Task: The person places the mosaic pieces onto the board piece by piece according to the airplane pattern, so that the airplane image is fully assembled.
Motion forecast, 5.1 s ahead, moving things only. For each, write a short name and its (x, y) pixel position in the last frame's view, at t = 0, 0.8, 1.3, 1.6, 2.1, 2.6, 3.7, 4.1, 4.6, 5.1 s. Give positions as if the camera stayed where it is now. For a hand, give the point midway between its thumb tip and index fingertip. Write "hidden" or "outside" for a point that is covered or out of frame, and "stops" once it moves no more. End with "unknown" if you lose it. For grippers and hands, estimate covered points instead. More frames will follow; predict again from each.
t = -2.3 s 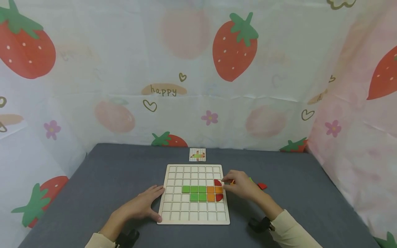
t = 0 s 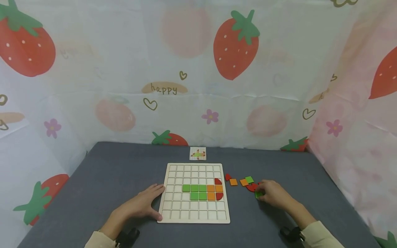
green square tile: (258, 194) (258, 195) (258, 194) (258, 194) (254, 194) (244, 190) (220, 182) (210, 182) (198, 185) (189, 189)
right hand: (250, 193) (250, 193) (250, 193) (249, 193) (246, 191) (238, 186) (215, 179) (205, 180) (194, 182) (186, 186)

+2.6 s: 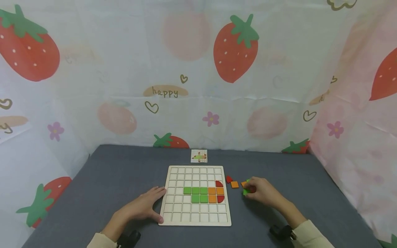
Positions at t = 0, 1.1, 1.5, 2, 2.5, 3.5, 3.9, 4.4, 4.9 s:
green square tile: (246, 192) (221, 184) (211, 184) (199, 187) (190, 191) (186, 196) stops
right hand: (239, 188) (216, 181) (206, 182) (195, 185) (187, 188) (184, 194) (184, 194) (184, 195) (190, 186)

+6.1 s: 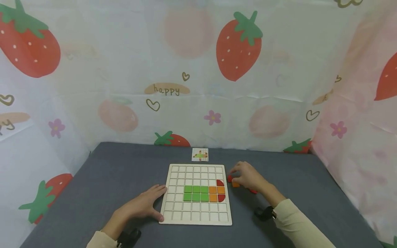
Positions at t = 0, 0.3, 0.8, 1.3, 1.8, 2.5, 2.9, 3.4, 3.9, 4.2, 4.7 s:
green square tile: (252, 181) (252, 181) (252, 181) (251, 181) (251, 181) (251, 180) (253, 179) (245, 178) (235, 179) (227, 178) (213, 179)
right hand: (227, 173) (233, 174) (241, 177) (243, 178) (243, 178) (243, 178) (243, 177) (238, 175) (227, 175) (220, 175) (207, 176)

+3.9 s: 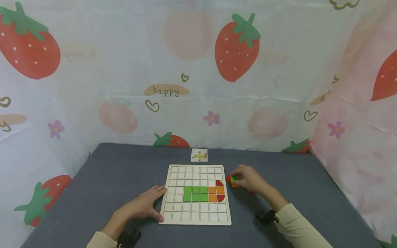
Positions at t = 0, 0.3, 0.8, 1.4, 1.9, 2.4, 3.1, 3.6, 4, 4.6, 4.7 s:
green square tile: (234, 179) (226, 178) (212, 179) (197, 182) (186, 186) (180, 192) (178, 196) stops
right hand: (227, 175) (220, 175) (207, 177) (192, 180) (182, 184) (177, 191) (176, 192) (176, 193) (175, 192) (185, 187) (188, 185)

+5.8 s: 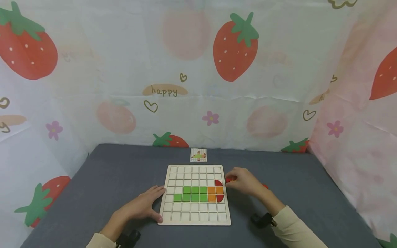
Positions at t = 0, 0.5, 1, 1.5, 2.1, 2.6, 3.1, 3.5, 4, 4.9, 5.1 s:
red quarter-circle tile: (265, 185) (264, 185) (264, 184) (263, 184) (263, 184) (263, 184) (263, 185) (263, 184) (263, 183) (253, 176) (248, 174)
right hand: (222, 178) (237, 177) (250, 179) (254, 182) (254, 184) (254, 184) (254, 184) (254, 184) (254, 184) (245, 176) (240, 174)

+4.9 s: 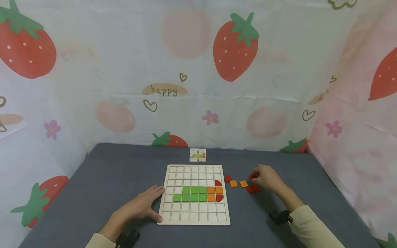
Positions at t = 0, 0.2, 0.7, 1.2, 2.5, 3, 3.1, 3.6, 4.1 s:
red quarter-circle tile: (252, 176) (247, 174) (235, 172) (219, 171) (185, 183) (178, 187) stops
right hand: (245, 176) (240, 174) (228, 171) (213, 170) (182, 180) (176, 185) stops

